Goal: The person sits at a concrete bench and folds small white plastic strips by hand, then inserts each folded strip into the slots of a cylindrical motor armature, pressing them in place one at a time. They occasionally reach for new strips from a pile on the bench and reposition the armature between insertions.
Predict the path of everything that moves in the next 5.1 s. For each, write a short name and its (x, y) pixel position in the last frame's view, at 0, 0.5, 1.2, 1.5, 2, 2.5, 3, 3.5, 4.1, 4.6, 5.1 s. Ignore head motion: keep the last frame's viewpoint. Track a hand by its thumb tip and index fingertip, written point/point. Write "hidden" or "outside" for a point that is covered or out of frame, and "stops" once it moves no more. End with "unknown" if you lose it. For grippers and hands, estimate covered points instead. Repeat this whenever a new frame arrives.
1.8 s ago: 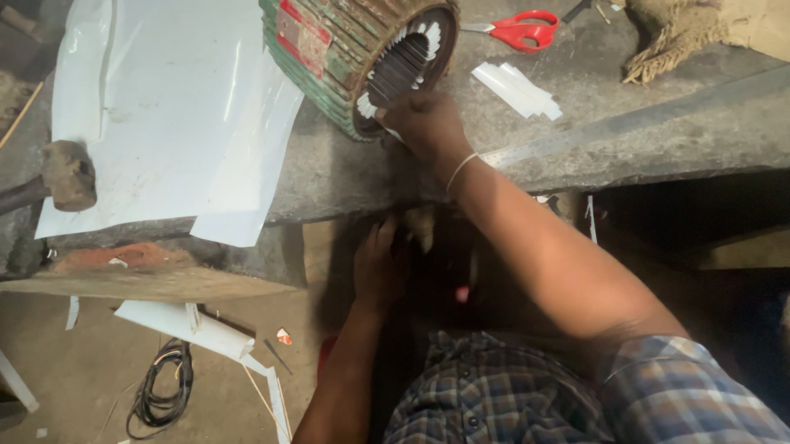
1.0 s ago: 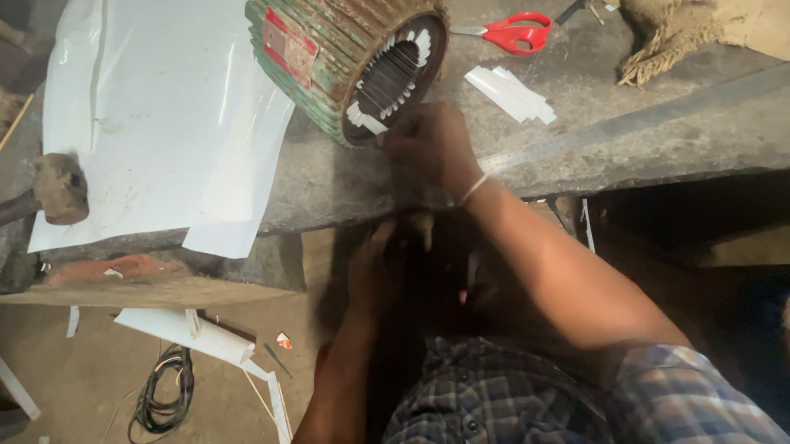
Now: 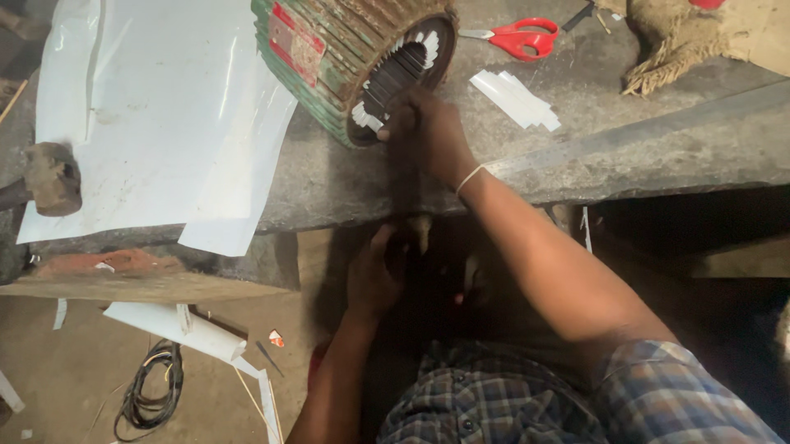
white plastic strip: hidden hidden (518, 59) (487, 201) (466, 291) (475, 295) (474, 299) (472, 289) (468, 283) (464, 290) (462, 293)
left hand: (405, 249)/(391, 226) (403, 250)/(390, 227) (413, 239)/(403, 212) (439, 250)/(434, 234) (456, 260)/(457, 247) (458, 264)/(459, 254) (465, 269)/(465, 259) (466, 267)/(466, 260) (466, 269)/(465, 265) (460, 278)/(461, 275) (454, 285)/(457, 281)
right hand: (388, 128)/(393, 110) (376, 121)/(389, 111) (520, 83)/(536, 62) (499, 203)/(506, 204) (469, 262)/(471, 250) (474, 268)/(473, 248) (479, 262)/(473, 261) (479, 262)/(482, 262) (480, 263)/(476, 266) (479, 270)/(476, 270) (471, 277)/(468, 278)

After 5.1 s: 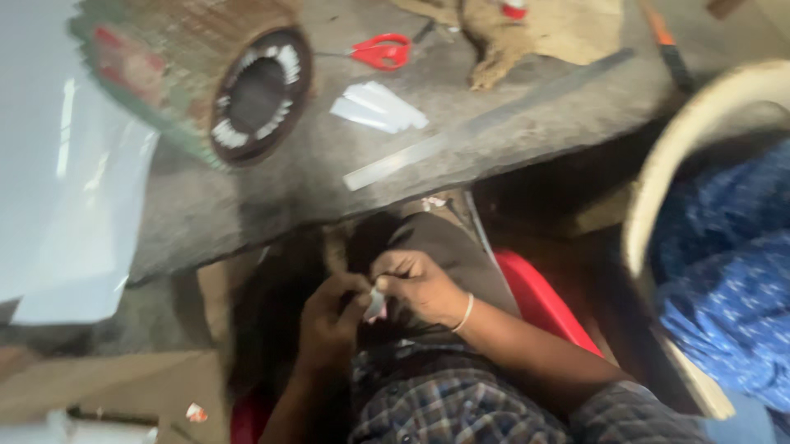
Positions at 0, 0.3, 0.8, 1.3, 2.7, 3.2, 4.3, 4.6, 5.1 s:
white plastic strip: (375, 302) (358, 303) (385, 266) (388, 317) (387, 308) (381, 298) (321, 218) (306, 197) (322, 193)
long steel ruler: (496, 117) (496, 117) (496, 117) (496, 117) (496, 117) (496, 117) (499, 111) (508, 106) (500, 122)
left hand: (366, 296)/(368, 291) (344, 300)/(346, 297) (340, 284)/(342, 278) (363, 289)/(363, 279) (371, 278)/(372, 272) (373, 279)/(371, 274) (332, 206)/(334, 199) (364, 231)/(344, 196) (358, 221)/(359, 187)
right hand: (379, 284)/(378, 286) (358, 298)/(356, 306) (393, 249)/(392, 229) (381, 284)/(380, 284) (388, 274)/(385, 271) (386, 272)/(387, 273) (371, 179)/(360, 143) (372, 157)/(367, 145) (374, 181)/(350, 166)

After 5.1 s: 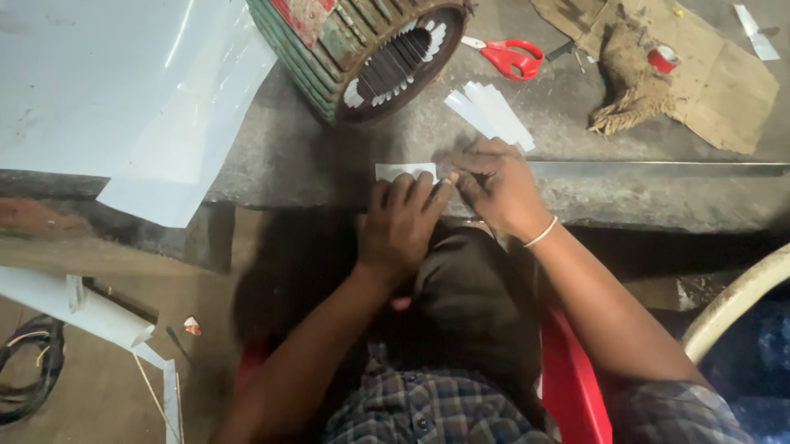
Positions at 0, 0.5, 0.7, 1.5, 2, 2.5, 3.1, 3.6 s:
white plastic strip: (406, 173) (413, 172) (412, 172) (437, 170) (416, 171) stops
long steel ruler: (615, 169) (616, 155) (616, 157) (644, 164) (639, 166) (635, 166) stops
left hand: (430, 214)/(444, 180) (430, 206)/(437, 177) (428, 205)/(430, 174) (446, 217)/(454, 198) (436, 215)/(444, 187) (451, 220)/(456, 179) (439, 211)/(453, 181) (432, 200)/(440, 171)
right hand: (459, 180)/(443, 157) (449, 161)/(439, 141) (452, 162)/(446, 147) (490, 158)/(488, 142) (481, 163)/(477, 149) (471, 166)/(469, 153) (465, 155)/(460, 139) (466, 189)/(456, 167)

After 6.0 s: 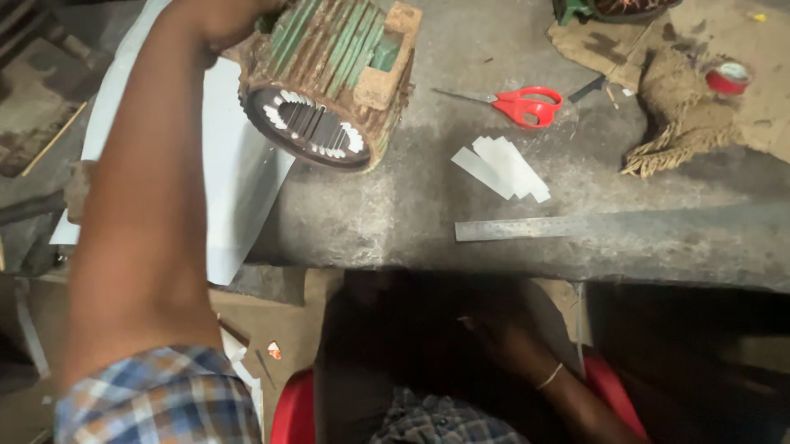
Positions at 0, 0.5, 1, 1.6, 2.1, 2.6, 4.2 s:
green ribbed motor housing: (328, 76) (327, 91) (325, 110) (355, 105) (318, 115) hidden hidden
white plastic strip: (465, 321) (464, 311) (459, 295) (471, 300) (467, 304) (469, 305) (462, 307)
right hand: (470, 327)/(465, 319) (471, 317)/(461, 310) (468, 306)/(459, 297) (476, 307)/(468, 301) (471, 311)/(465, 303) (476, 310)/(472, 301) (465, 308)/(460, 305)

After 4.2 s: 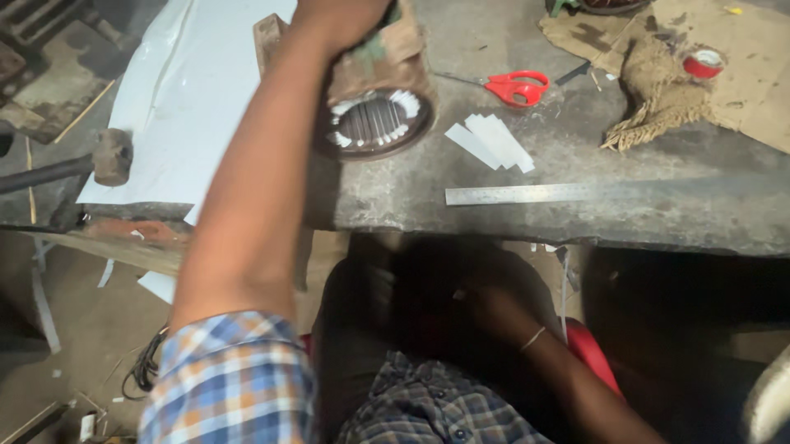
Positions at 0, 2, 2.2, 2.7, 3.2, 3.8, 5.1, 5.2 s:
white plastic strip: (459, 295) (510, 264) (479, 262) (473, 289) (464, 271) (489, 122) (489, 116) (480, 107)
right hand: (462, 296)/(458, 293) (522, 247)/(516, 246) (502, 254)/(496, 249) (491, 269)/(486, 273) (454, 285)/(454, 258) (487, 124)/(487, 110) (504, 138)/(502, 134) (488, 124)/(484, 119)

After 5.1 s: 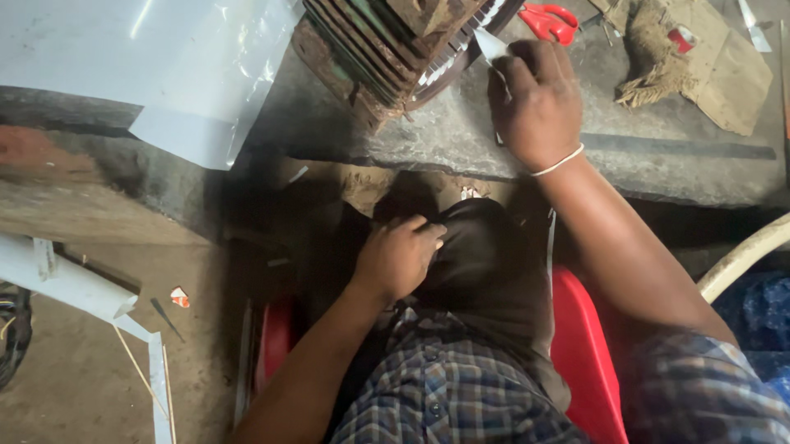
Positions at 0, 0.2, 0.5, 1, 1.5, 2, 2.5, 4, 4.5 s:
white plastic strip: (491, 47) (479, 35) (479, 36) hidden hidden hidden hidden hidden hidden
white plastic strip: hidden hidden hidden hidden (500, 70) (477, 239) (494, 267) (453, 282) (451, 281)
left hand: (438, 242)/(441, 226) (436, 246)/(438, 233) (435, 248)/(436, 236) (435, 256)/(439, 235) (429, 263)/(435, 242) (413, 207)/(418, 188) (463, 235)/(460, 195) (451, 247)/(449, 235) (455, 251)/(456, 241)
right hand: (500, 77)/(503, 72) (482, 58)/(481, 50) (485, 57)/(487, 51) (487, 31)/outside (511, 92)/(525, 62) (489, 244)/(478, 224) (490, 271)/(483, 268) (460, 251)/(462, 249) (458, 249)/(454, 241)

